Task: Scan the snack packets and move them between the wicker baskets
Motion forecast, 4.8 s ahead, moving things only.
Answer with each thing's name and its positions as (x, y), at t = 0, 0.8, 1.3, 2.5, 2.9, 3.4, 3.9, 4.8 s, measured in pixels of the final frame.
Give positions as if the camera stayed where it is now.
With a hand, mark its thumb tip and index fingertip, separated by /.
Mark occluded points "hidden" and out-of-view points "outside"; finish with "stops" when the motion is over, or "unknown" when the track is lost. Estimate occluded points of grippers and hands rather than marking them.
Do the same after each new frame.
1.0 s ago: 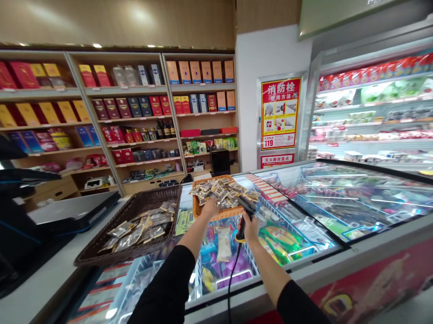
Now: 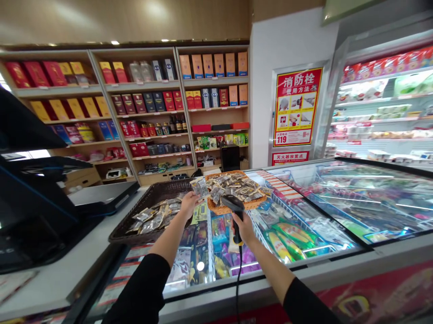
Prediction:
black barcode scanner: (234, 207) (223, 211) (229, 210) (243, 203) (213, 212) (213, 212) (213, 214) (221, 213)
clear snack packet: hidden hidden hidden (212, 192) (190, 199) (193, 199) (193, 198) (180, 204)
left hand: (201, 195)/(196, 197) (205, 197)/(200, 198) (190, 194)/(188, 189) (207, 192)/(205, 196) (193, 198)/(192, 201) (195, 197)/(194, 200) (192, 197)/(191, 199) (176, 211)/(175, 204)
right hand: (232, 213)/(233, 218) (220, 220)/(221, 227) (226, 218)/(228, 225) (239, 207)/(240, 213) (211, 221)/(213, 225) (210, 223)/(213, 228) (211, 222)/(215, 231) (220, 218)/(220, 223)

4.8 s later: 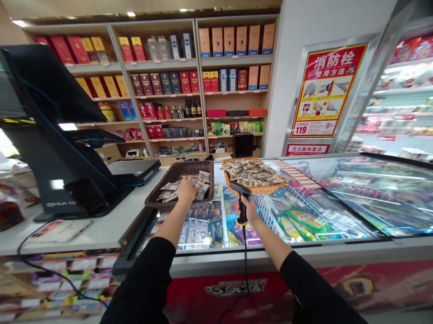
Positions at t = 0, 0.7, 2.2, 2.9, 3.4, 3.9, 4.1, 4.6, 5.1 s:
black barcode scanner: (241, 192) (286, 185) (238, 192) (261, 187) (283, 186) (275, 187) (252, 185) (236, 192) (237, 191)
clear snack packet: hidden (260, 174) (221, 175) (204, 177) hidden hidden hidden hidden hidden
left hand: (198, 187)/(197, 181) (257, 179)/(264, 174) (220, 177)/(221, 178) (207, 184)/(209, 178) (259, 179)/(262, 177) unknown
right hand: (241, 195)/(239, 200) (285, 186)/(282, 191) (236, 199)/(238, 206) (259, 191)/(259, 195) (281, 186)/(279, 191) (273, 187)/(272, 192) (251, 189)/(250, 193) (235, 198)/(237, 204) (235, 198)/(237, 207)

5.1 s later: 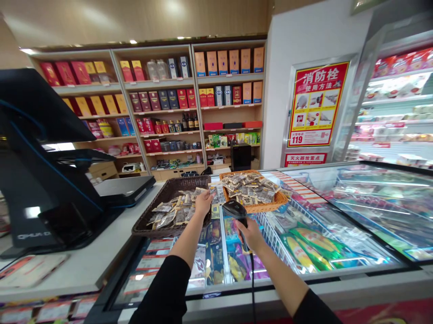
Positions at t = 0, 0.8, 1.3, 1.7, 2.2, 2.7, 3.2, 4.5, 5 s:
black barcode scanner: (237, 212) (266, 202) (282, 201) (284, 201) (246, 207) (237, 212) (241, 212) (278, 201) (240, 209)
clear snack packet: hidden hidden (261, 192) (259, 191) (213, 189) (211, 192) (213, 190) hidden hidden
clear snack packet: hidden hidden hidden hidden hidden hidden hidden (243, 192) (222, 190)
left hand: (215, 194)/(214, 192) (218, 195)/(223, 189) (262, 194)/(262, 191) (257, 192)/(253, 189) (214, 191)/(213, 191) (216, 193)/(213, 193) (209, 193)/(208, 190) (243, 190)/(241, 190) (222, 193)/(218, 191)
right hand: (235, 221)/(237, 231) (263, 205)/(263, 210) (280, 201)/(278, 207) (282, 201)/(280, 206) (245, 213)/(245, 219) (236, 221)/(237, 227) (240, 219)/(240, 224) (275, 202)/(275, 208) (238, 213)/(239, 218)

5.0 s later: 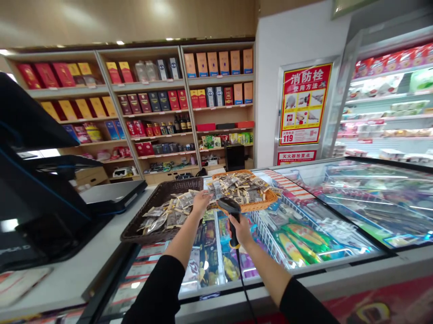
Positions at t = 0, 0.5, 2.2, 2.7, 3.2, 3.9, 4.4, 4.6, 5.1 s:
black barcode scanner: (231, 209) (229, 210) (259, 200) (252, 207) (232, 213) (232, 214) (249, 209) (252, 206) (263, 198)
clear snack packet: hidden hidden hidden (213, 196) (212, 197) (211, 197) (172, 202) hidden hidden
left hand: (214, 194)/(211, 192) (212, 193)/(211, 190) (217, 214)/(217, 209) (213, 194)/(207, 192) unknown
right hand: (229, 213)/(231, 218) (225, 218)/(228, 225) (256, 202)/(256, 208) (251, 210)/(249, 214) (234, 224)/(236, 228) (234, 223)/(235, 227) (247, 212)/(247, 218) (250, 209)/(250, 215) (260, 201)/(261, 208)

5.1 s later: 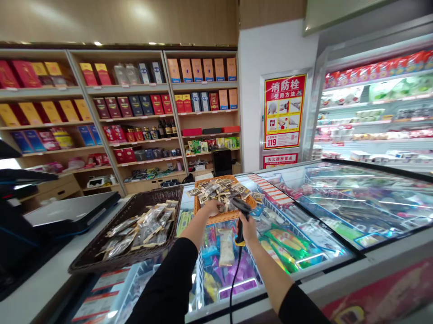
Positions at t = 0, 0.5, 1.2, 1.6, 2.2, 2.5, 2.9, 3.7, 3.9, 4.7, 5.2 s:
black barcode scanner: (242, 208) (241, 211) (222, 220) (206, 227) (202, 231) (212, 227) (233, 208) (232, 212) (219, 212) (210, 222) (208, 224)
clear snack packet: (221, 204) (208, 200) (185, 208) (184, 208) (184, 209) (163, 209) hidden hidden hidden hidden hidden
clear snack packet: hidden hidden hidden hidden hidden hidden hidden (204, 197) (186, 199) (190, 206) (191, 207)
left hand: (218, 213)/(225, 207) (206, 194)/(206, 199) (182, 209)/(179, 213) (181, 206)/(179, 211) (180, 206)/(179, 208) (160, 209)/(151, 203) (188, 208)/(194, 201) (201, 202)/(199, 199) (187, 207)/(184, 203) (187, 213)/(185, 214) (187, 215)/(184, 216)
right hand: (238, 211)/(240, 218) (238, 213)/(238, 219) (218, 227)/(219, 232) (203, 239)/(206, 246) (200, 244)/(204, 250) (208, 236)/(211, 243) (229, 213)/(231, 221) (229, 216)/(230, 223) (215, 221)/(217, 229) (207, 232)/(207, 236) (205, 235)/(204, 238)

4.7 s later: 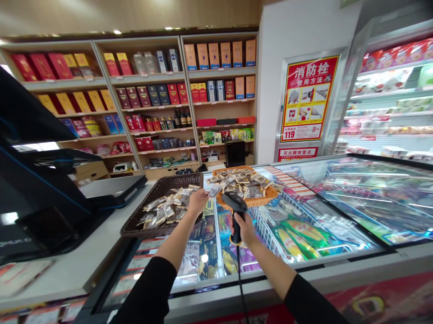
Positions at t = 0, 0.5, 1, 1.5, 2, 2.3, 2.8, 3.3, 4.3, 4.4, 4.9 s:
black barcode scanner: (235, 204) (233, 206) (244, 203) (265, 194) (264, 193) (260, 194) (258, 193) (256, 196) (228, 206) (227, 206) (231, 205)
clear snack packet: (212, 190) (213, 190) (181, 183) hidden hidden hidden hidden hidden hidden hidden hidden
clear snack packet: hidden hidden hidden hidden hidden hidden (231, 184) (231, 189) (210, 186) (210, 187) (206, 186)
left hand: (210, 196)/(209, 196) (210, 197)/(207, 198) (184, 195)/(174, 182) (197, 184)/(190, 169) (226, 187)/(224, 181) (229, 185)/(227, 182) (231, 192)/(227, 188) (235, 195)/(229, 194) (210, 191)/(210, 189) (210, 191)/(211, 189) (201, 191)/(202, 181)
right hand: (234, 212)/(231, 216) (232, 214)/(229, 217) (242, 208)/(241, 213) (262, 196)/(260, 199) (261, 193)/(258, 197) (257, 195)/(255, 201) (256, 196)/(254, 202) (253, 200)/(253, 206) (225, 214)/(226, 219) (224, 214)/(226, 220) (229, 213)/(228, 216)

